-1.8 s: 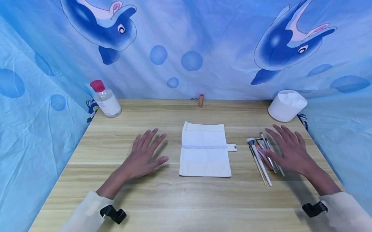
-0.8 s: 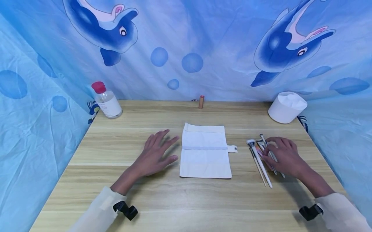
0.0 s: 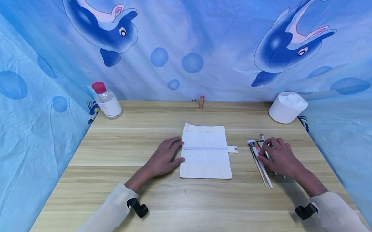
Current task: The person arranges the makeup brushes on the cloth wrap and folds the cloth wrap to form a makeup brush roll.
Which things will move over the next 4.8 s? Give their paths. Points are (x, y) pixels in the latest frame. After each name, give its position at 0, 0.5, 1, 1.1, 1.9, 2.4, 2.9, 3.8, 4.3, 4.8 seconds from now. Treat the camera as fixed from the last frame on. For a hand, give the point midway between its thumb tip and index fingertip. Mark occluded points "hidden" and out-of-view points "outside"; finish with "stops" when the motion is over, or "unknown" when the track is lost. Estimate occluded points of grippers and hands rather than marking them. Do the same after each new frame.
white makeup brush with fluffy black-and-white head: (260, 163) (260, 163) (260, 162) (260, 161) (245, 137) (229, 128) (214, 125) (193, 122) (190, 128) (190, 133)
right hand: (258, 159) (258, 161) (258, 159) (258, 157) (243, 133) (227, 122) (211, 119) (191, 116) (186, 122) (187, 124)

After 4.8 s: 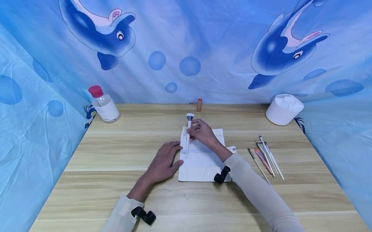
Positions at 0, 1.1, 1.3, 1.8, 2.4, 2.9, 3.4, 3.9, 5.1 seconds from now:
white makeup brush with fluffy black-and-white head: (188, 136) (189, 140) (188, 143) (187, 148) (187, 150) stops
right hand: (185, 127) (186, 126) (186, 129) (184, 135) (185, 141) (185, 142) (191, 132) (219, 130) (265, 154)

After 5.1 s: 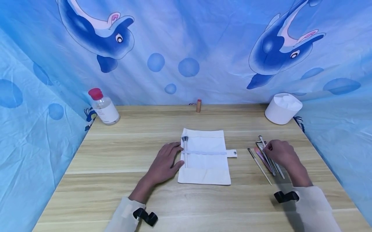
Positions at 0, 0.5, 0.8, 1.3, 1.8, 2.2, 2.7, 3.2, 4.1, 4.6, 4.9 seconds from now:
silver makeup brush with wide flat head: (266, 157) (265, 156) (265, 154) (263, 152) (259, 142) (248, 134) (235, 132) (221, 129) (207, 129) (202, 132) (200, 133)
right hand: (265, 153) (261, 153) (259, 154) (258, 152) (256, 137) (247, 127) (235, 124) (221, 121) (206, 123) (201, 125) (199, 127)

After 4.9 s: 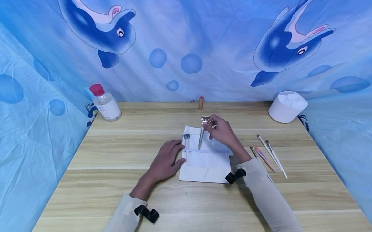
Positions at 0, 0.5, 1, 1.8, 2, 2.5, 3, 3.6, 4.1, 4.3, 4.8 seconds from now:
silver makeup brush with wide flat head: (202, 131) (203, 132) (201, 133) (199, 140) (199, 142) (199, 146) (199, 146) (199, 150) (200, 154) stops
right hand: (201, 125) (202, 125) (200, 127) (197, 132) (197, 134) (196, 135) (197, 131) (198, 136) (198, 142) stops

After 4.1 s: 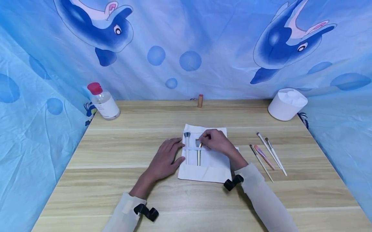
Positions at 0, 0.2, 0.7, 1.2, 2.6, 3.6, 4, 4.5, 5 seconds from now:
slim white makeup brush with small brown tip: (276, 157) (276, 157) (276, 157) (276, 157) (276, 157) (279, 156) (281, 152) (278, 142) (264, 137)
right hand: (197, 140) (197, 141) (196, 141) (197, 139) (272, 143) (272, 150) (276, 145) (273, 127) (261, 123)

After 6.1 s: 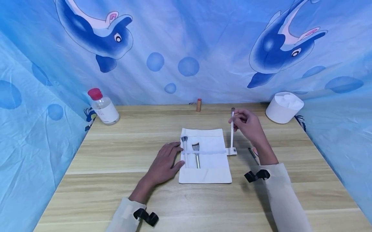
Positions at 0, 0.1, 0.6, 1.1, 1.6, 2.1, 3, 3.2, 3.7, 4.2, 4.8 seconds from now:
slim white makeup brush with small brown tip: (232, 128) (230, 128) (216, 129) (207, 131) (204, 137) (204, 138) (204, 150) (204, 153) stops
right hand: (231, 115) (229, 115) (216, 116) (207, 118) (202, 128) (201, 126) (200, 136) (201, 140) (201, 143) (207, 136) (238, 132)

